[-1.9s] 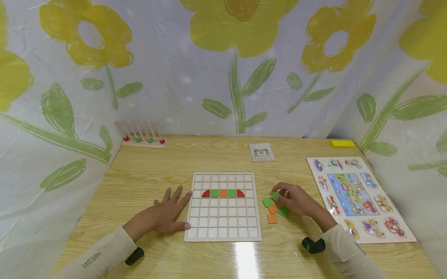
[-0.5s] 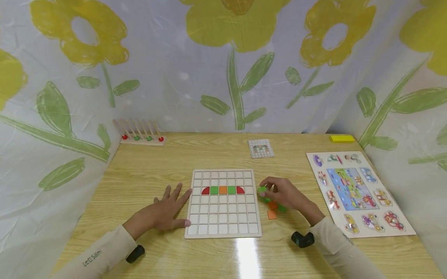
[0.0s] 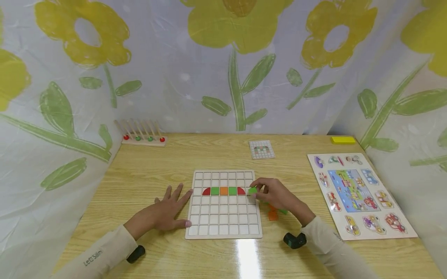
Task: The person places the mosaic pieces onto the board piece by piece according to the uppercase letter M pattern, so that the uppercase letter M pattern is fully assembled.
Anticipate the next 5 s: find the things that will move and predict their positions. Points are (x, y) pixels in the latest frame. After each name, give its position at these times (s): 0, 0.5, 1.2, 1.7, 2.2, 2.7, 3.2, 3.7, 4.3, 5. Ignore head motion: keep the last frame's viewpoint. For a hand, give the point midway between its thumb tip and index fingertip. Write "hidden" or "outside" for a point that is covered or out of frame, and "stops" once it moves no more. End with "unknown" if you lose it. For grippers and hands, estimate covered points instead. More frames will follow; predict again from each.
green square tile: (253, 191) (245, 191) (237, 192) (230, 194) (223, 196) (216, 198) (210, 198) (207, 198) stops
right hand: (245, 191) (238, 191) (230, 192) (224, 194) (217, 195) (211, 197) (204, 197) stops

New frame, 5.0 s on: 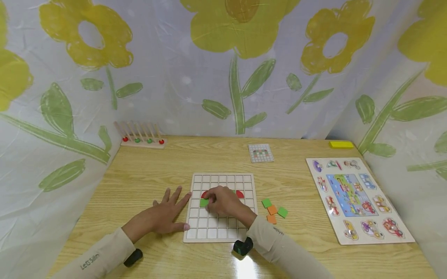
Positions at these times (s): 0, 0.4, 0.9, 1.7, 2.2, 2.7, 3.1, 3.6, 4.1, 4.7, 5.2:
right hand: (201, 203) (199, 202) (206, 197) (235, 202) (254, 204) (263, 207) (264, 208) (265, 208) (265, 208) (263, 207) (263, 205)

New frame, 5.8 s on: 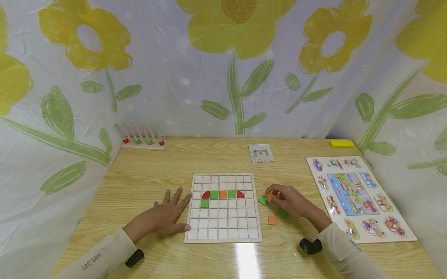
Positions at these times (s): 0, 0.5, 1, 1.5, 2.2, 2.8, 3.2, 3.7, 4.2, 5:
orange square tile: (271, 197) (264, 199) (257, 201) (250, 201) (235, 202) (220, 208) (213, 207) (207, 209) (206, 210) (204, 212)
right hand: (260, 197) (253, 201) (247, 203) (240, 203) (227, 203) (214, 208) (207, 208) (202, 209) (201, 211) (200, 213)

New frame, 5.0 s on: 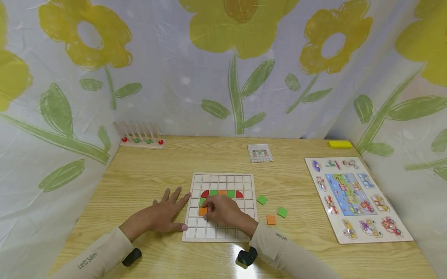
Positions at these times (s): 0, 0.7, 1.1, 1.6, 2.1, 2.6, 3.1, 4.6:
right hand: (199, 212) (199, 212) (202, 207) (222, 198) (242, 194) (255, 196) (256, 198) (255, 200)

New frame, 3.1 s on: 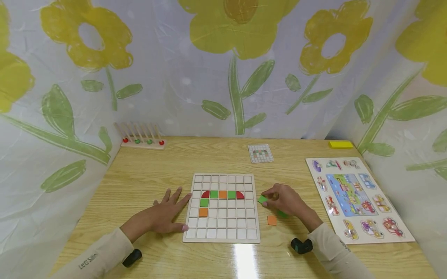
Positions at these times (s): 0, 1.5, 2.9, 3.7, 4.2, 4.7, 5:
green square tile: (263, 200) (264, 199) (250, 200) (238, 203) (233, 205) (230, 203) (229, 203)
right hand: (256, 198) (255, 201) (243, 200) (231, 204) (227, 204) (225, 203) (224, 202)

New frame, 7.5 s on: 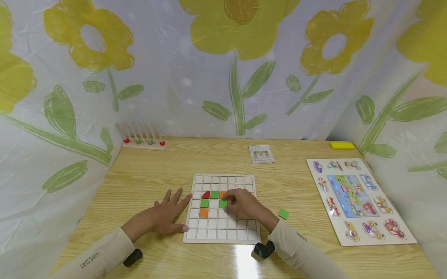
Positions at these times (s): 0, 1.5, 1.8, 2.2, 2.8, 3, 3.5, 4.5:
green square tile: (284, 214) (284, 214) (284, 214) (282, 213) (283, 212) (283, 211) (281, 207) (264, 204)
right hand: (218, 204) (251, 196) (261, 200) (271, 208) (274, 211) (274, 210) (271, 204) (256, 202)

